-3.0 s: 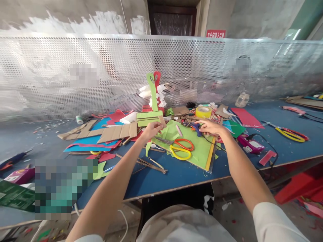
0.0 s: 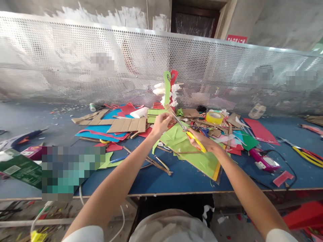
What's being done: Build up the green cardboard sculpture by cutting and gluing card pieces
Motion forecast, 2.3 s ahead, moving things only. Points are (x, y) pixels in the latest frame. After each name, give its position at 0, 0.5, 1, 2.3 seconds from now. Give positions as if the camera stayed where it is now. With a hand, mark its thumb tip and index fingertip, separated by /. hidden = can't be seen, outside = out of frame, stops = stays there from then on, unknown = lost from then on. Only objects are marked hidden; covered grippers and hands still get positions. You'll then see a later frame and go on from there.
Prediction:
left hand: (175, 115)/(172, 118) (174, 116)/(172, 118) (175, 115)/(171, 118) (168, 107)/(167, 114)

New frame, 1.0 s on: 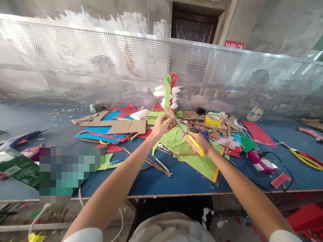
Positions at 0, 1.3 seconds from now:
left hand: (175, 117)/(171, 120) (169, 109)/(167, 116)

